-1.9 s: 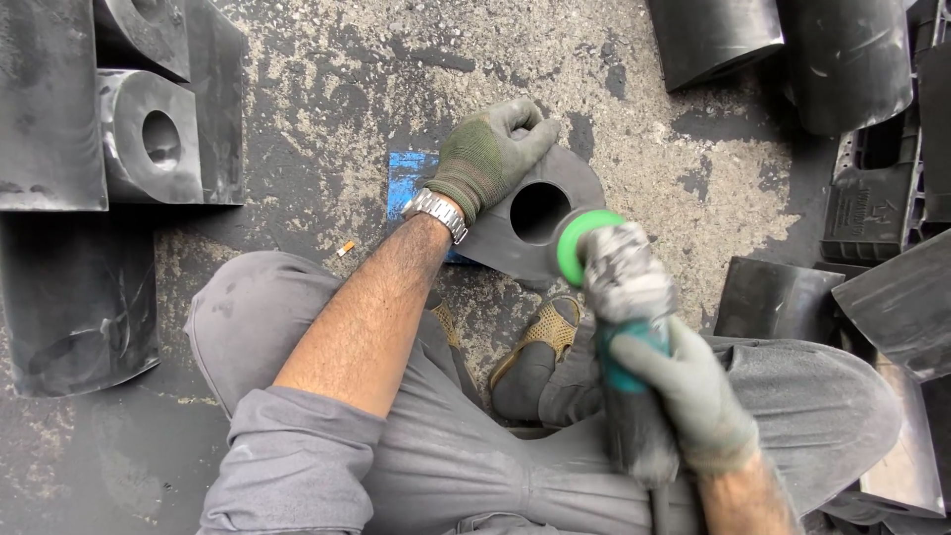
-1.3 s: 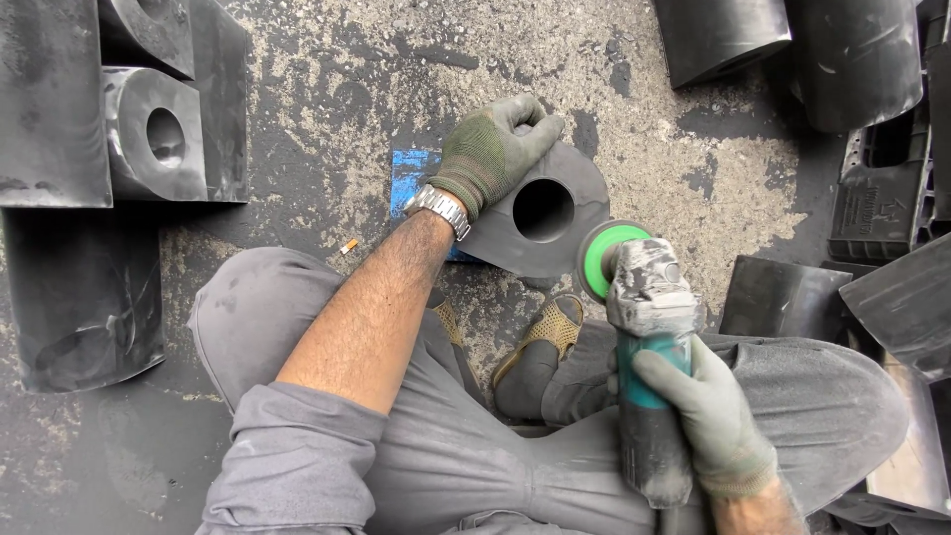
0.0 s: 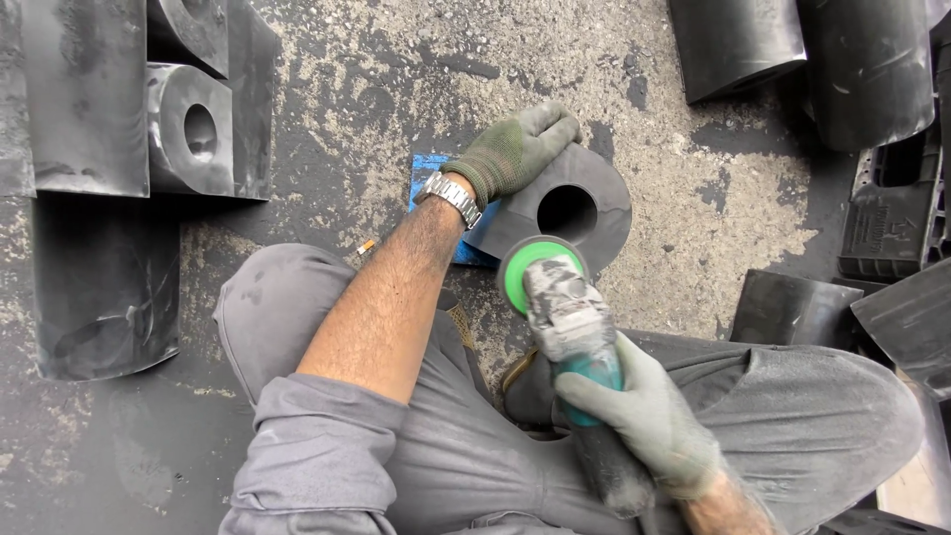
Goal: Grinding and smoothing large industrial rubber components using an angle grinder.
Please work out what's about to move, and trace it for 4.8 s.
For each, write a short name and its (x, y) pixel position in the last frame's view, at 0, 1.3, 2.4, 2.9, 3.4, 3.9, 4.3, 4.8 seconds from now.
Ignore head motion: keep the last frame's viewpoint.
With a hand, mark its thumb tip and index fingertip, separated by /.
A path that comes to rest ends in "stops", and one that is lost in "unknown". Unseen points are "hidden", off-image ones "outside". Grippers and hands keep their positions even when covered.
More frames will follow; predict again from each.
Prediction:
teal angle grinder with green disc: (580, 360) (601, 389) (619, 352) (623, 355) (603, 384) (598, 402) (605, 407) (607, 412)
black D-shaped rubber block with hole: (559, 211) (538, 225) stops
left hand: (573, 127)/(570, 129) (569, 177)/(574, 158) (574, 159)/(561, 156) stops
right hand: (566, 381)/(562, 348) (588, 400)/(579, 385) (605, 361)/(593, 346) (610, 366)/(598, 352) (589, 396)/(580, 367) (589, 418)/(578, 372) (596, 416)/(587, 388) (596, 425)/(589, 391)

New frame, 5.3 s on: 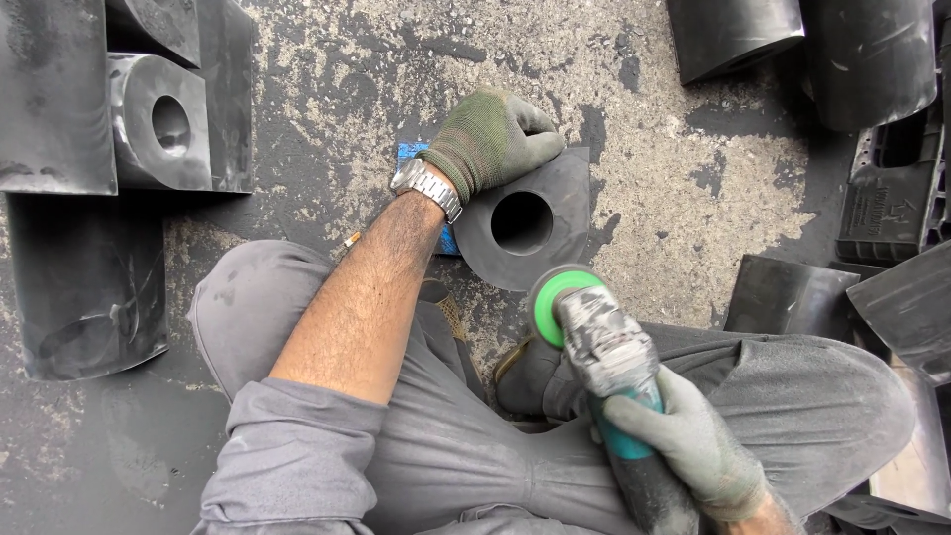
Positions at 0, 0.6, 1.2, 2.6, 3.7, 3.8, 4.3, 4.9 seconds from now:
teal angle grinder with green disc: (624, 386) (660, 356) (606, 380) (611, 381) (589, 415) (593, 412) (593, 402) (555, 391)
left hand: (558, 145)/(549, 139) (560, 144)/(551, 138) (561, 147)/(548, 140) (561, 138)/(543, 153) (556, 132)/(539, 148) (540, 140)/(502, 156) (502, 186)/(521, 95) (528, 185)/(564, 93)
right hand: (608, 405)/(599, 389) (650, 363)/(628, 357) (594, 396)/(587, 372) (604, 385)/(593, 361) (580, 440)/(571, 404) (583, 437)/(571, 401) (578, 425)/(569, 398) (539, 414)/(535, 373)

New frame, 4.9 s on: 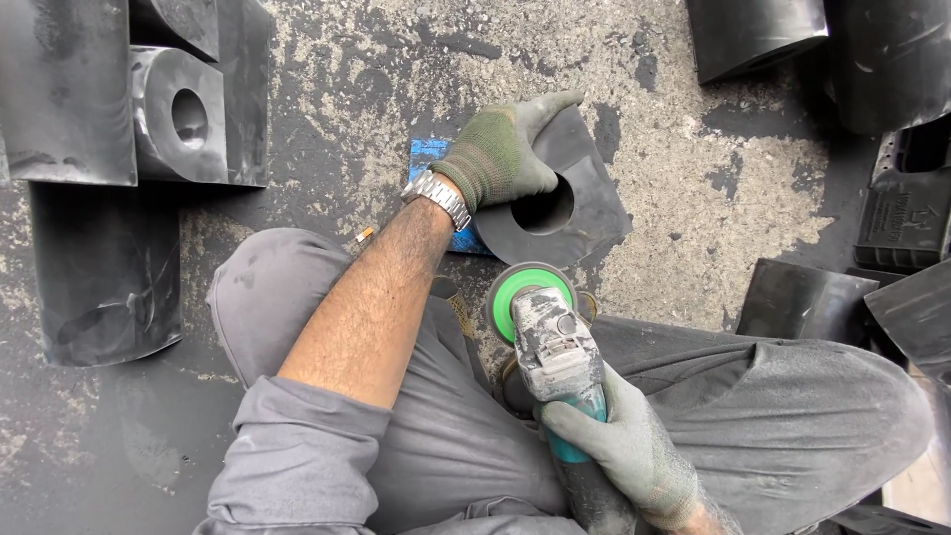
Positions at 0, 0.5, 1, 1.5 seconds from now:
teal angle grinder with green disc: (566, 388) (628, 370) (654, 351) (668, 343)
right hand: (551, 410)/(546, 370) (618, 382)/(604, 370) (642, 359)/(627, 354) (660, 350)/(640, 347)

